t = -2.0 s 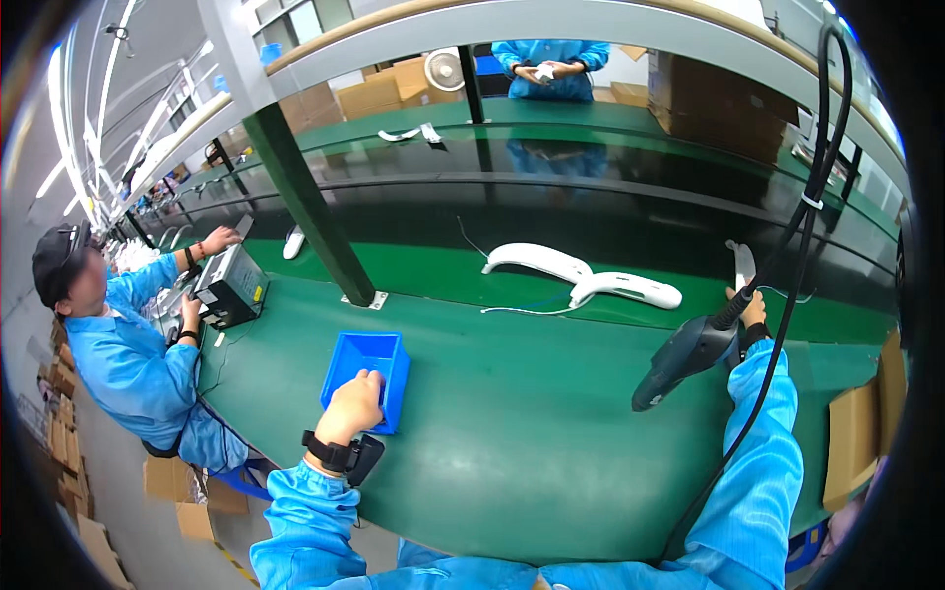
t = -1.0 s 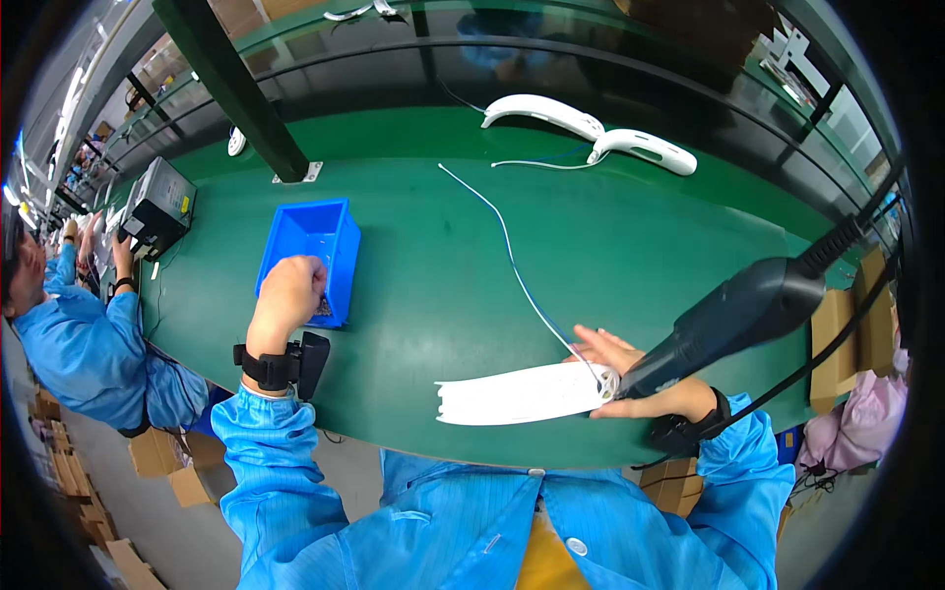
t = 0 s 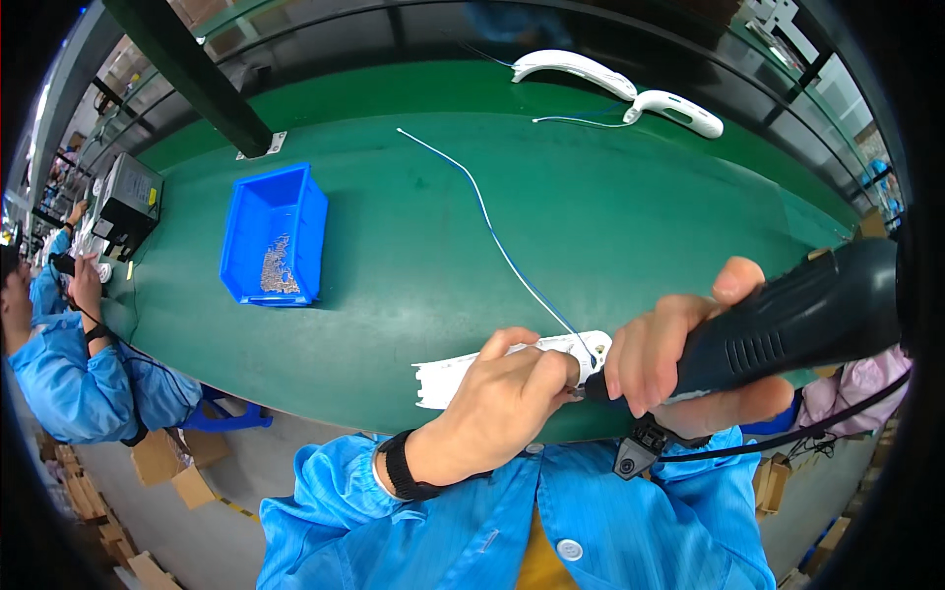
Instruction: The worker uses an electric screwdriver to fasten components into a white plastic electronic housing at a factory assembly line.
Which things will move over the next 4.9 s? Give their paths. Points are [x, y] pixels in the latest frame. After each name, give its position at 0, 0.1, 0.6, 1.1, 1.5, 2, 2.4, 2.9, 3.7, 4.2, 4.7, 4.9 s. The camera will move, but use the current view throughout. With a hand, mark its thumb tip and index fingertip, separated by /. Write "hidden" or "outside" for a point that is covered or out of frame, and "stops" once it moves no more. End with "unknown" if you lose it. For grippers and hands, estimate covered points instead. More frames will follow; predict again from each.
black electric screwdriver: [753, 336] [752, 348] [732, 348] [726, 271] [688, 253] [668, 240] [669, 232] [681, 240] [659, 281] [655, 270] [649, 265] [643, 269]
white plastic housing with wire: [511, 370] [513, 367] [504, 359] [491, 343] [491, 343] [488, 325] [486, 333] [488, 318] [472, 297] stops
left hand: [571, 387]/[567, 376] [569, 387]/[563, 377] [545, 373]/[546, 354] [273, 248]/[278, 226] [281, 244]/[283, 240] [463, 316]/[454, 308] [476, 322]/[468, 315] [479, 309]/[473, 303] [465, 283]/[463, 237] [285, 238]/[286, 236] [285, 235]/[284, 234] [272, 215]/[269, 216]
right hand: [792, 401]/[724, 261] [777, 424]/[724, 281] [735, 430]/[688, 280] [768, 313]/[678, 191] [701, 275]/[619, 198] [667, 253]/[589, 184] [660, 242]/[582, 186] [680, 244]/[608, 160] [646, 289]/[586, 197] [636, 292]/[570, 191] [609, 265]/[551, 186] [603, 269]/[543, 187]

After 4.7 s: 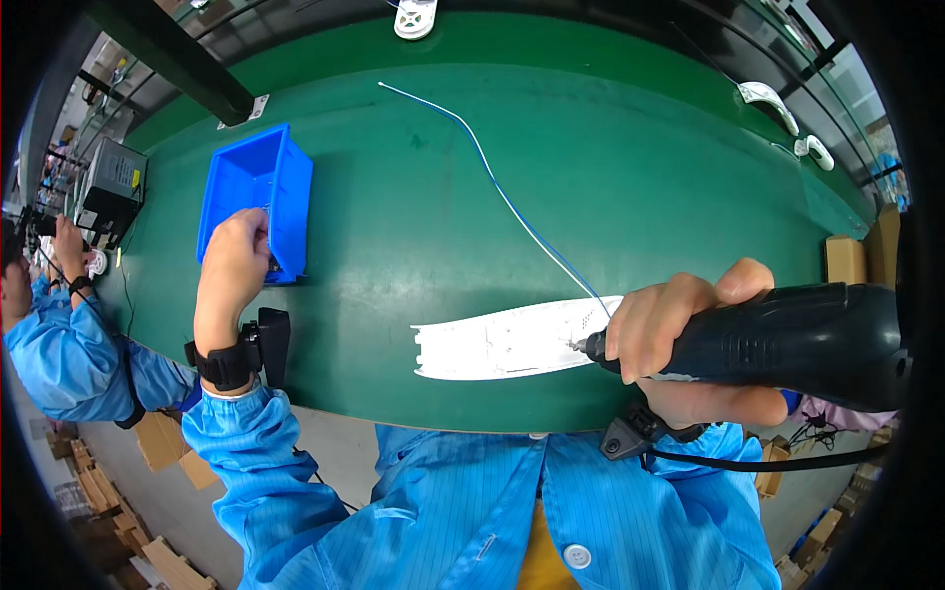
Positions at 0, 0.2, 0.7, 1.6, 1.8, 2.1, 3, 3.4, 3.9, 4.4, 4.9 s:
black electric screwdriver: [760, 347] [748, 343] [725, 340] [743, 296] [740, 284] [714, 276] [728, 212] [666, 174] [619, 93] stops
white plastic housing with wire: [520, 341] [520, 341] [520, 331] [496, 302] [495, 300] [491, 299] [421, 47] [395, 19] stops
white plastic housing with wire: [416, 15] [416, 15] [416, 15] [416, 15] [416, 15] [416, 15] [416, 15] [416, 15] [585, 15] [501, 39] [434, 243]
left hand: [262, 236]/[262, 233] [236, 216]/[233, 216] [505, 343]/[511, 332] [546, 346]/[555, 294] [527, 343]/[528, 274] [512, 334]/[512, 279] [431, 75]/[423, 33] [233, 146]/[228, 123] [290, 205]/[288, 208] [299, 191]/[294, 197] [267, 170]/[269, 161]
right hand: [775, 432]/[729, 264] [766, 435]/[718, 264] [736, 454]/[707, 287] [778, 409]/[738, 238] [761, 398]/[724, 230] [743, 385]/[693, 235] [701, 269]/[662, 191] [637, 181]/[611, 137] [583, 31]/[621, 19] [557, 103]/[553, 51] [535, 277]/[500, 216]

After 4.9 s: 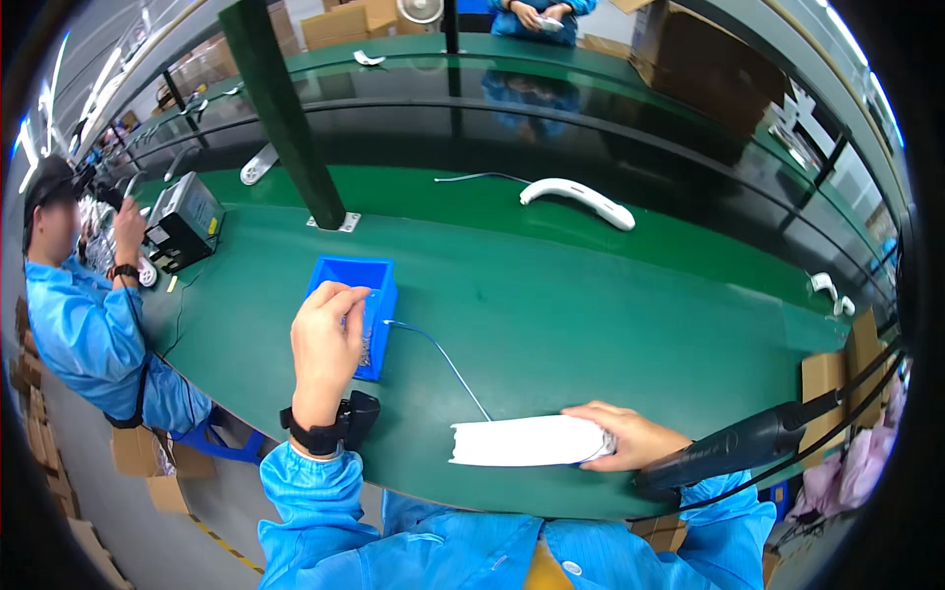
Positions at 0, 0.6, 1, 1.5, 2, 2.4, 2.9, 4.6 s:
black electric screwdriver: [723, 450] [730, 400] [724, 434] [722, 430] [731, 413] [722, 384] [719, 382] [713, 442]
left hand: [357, 305]/[362, 296] [568, 460]/[574, 452] [569, 463]/[574, 456] [569, 457]/[575, 449] [364, 309]/[369, 283] [342, 332]/[343, 330] [531, 422]/[529, 412] [441, 362]/[439, 334]
right hand: [588, 464]/[568, 408] [683, 437]/[694, 357] [725, 481]/[679, 397] [739, 484]/[695, 391] [751, 449]/[717, 355] [727, 411]/[678, 338] [723, 409]/[671, 337] [722, 472]/[689, 382]

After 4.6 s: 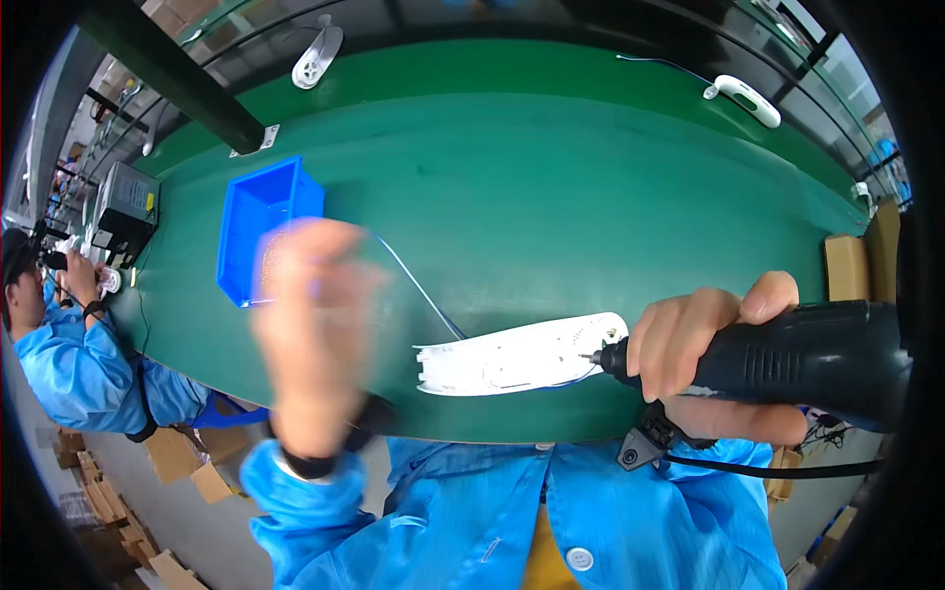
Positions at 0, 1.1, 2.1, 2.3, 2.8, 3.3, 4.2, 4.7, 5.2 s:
black electric screwdriver: [760, 361] [471, 395] [660, 223] [620, 195] [615, 186] [560, 166] [656, 160] [551, 69] [551, 69]
white plastic housing with wire: [520, 357] [520, 357] [504, 323] [500, 318] [501, 304] [488, 295] [381, 62] [350, 16] [350, 16]
white plastic housing with wire: [316, 56] [316, 56] [316, 56] [316, 56] [316, 56] [316, 56] [316, 56] [316, 56] [357, 9]
left hand: [373, 284]/[359, 247] [257, 243]/[253, 243] [534, 358]/[540, 344] [534, 351]/[540, 340] [488, 297]/[490, 291] [483, 281]/[470, 279] [382, 49]/[374, 50] [418, 225]/[413, 224] [427, 219]/[420, 215]
right hand: [790, 442]/[750, 289] [662, 492]/[647, 349] [777, 398]/[720, 260] [762, 396]/[703, 261] [730, 360]/[678, 245] [691, 358]/[644, 255] [673, 230]/[613, 161] [537, 32]/[548, 52] [514, 106]/[510, 61]

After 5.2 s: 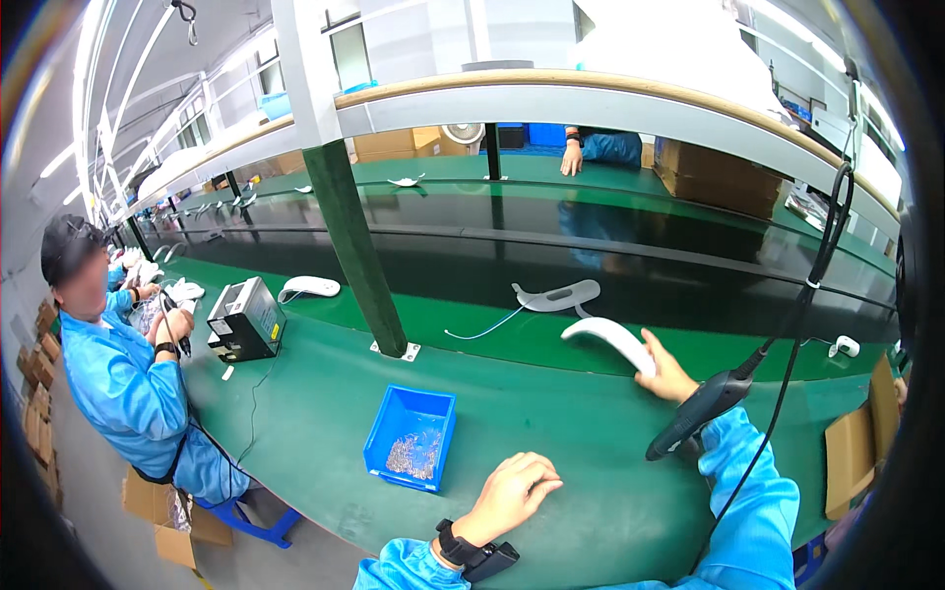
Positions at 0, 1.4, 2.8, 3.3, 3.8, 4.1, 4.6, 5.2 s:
black electric screwdriver: [698, 414] [735, 461] [689, 466] [689, 468] [697, 502] [694, 506] [704, 504] [689, 503]
white plastic housing with wire: [611, 339] [591, 519] [568, 514] [568, 518] [569, 515] [563, 517] [559, 510] [550, 509]
left hand: [557, 485]/[552, 480] [602, 545]/[608, 539] [568, 523]/[563, 520] [569, 523]/[564, 522] [588, 551]/[584, 541] [587, 555]/[585, 539] [398, 447]/[401, 440] [535, 527]/[534, 519]
right hand: [638, 382]/[642, 337] [782, 464]/[723, 437] [744, 476]/[682, 441] [738, 488]/[671, 446] [744, 498]/[692, 469] [709, 490]/[680, 487] [730, 525]/[682, 470] [703, 518]/[656, 466]

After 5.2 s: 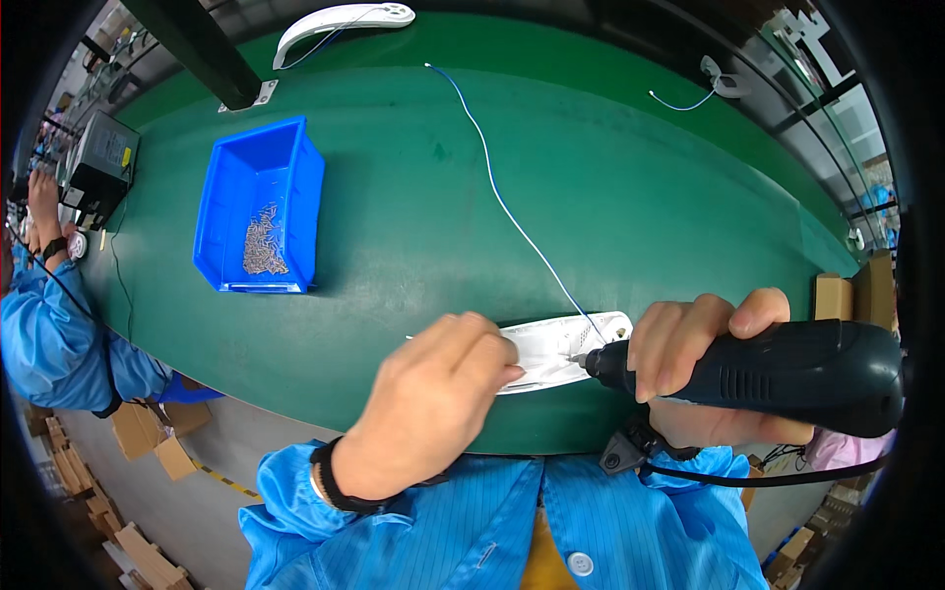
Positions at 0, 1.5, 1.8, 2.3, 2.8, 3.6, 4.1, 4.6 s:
black electric screwdriver: [753, 372] [760, 377] [754, 387] [740, 410] [757, 400] [760, 202] stops
white plastic housing with wire: [523, 355] [544, 343] [547, 340] [542, 340] [489, 293] [599, 3] stops
white plastic housing with wire: [343, 21] [343, 21] [343, 21] [343, 21] [343, 21] [697, 73] [716, 96] [721, 101]
left hand: [494, 363]/[492, 355] [553, 390]/[546, 290] [552, 390]/[543, 307] [551, 383]/[539, 311] [506, 340]/[511, 259] [477, 276]/[470, 235] [463, 275]/[461, 246] [456, 285]/[457, 256]
right hand: [801, 445]/[746, 305] [815, 441]/[794, 337] [806, 433]/[773, 333] [779, 457]/[743, 348] [804, 399]/[737, 342] [703, 103]/[721, 95] [749, 136]/[746, 135] [736, 129]/[733, 127]

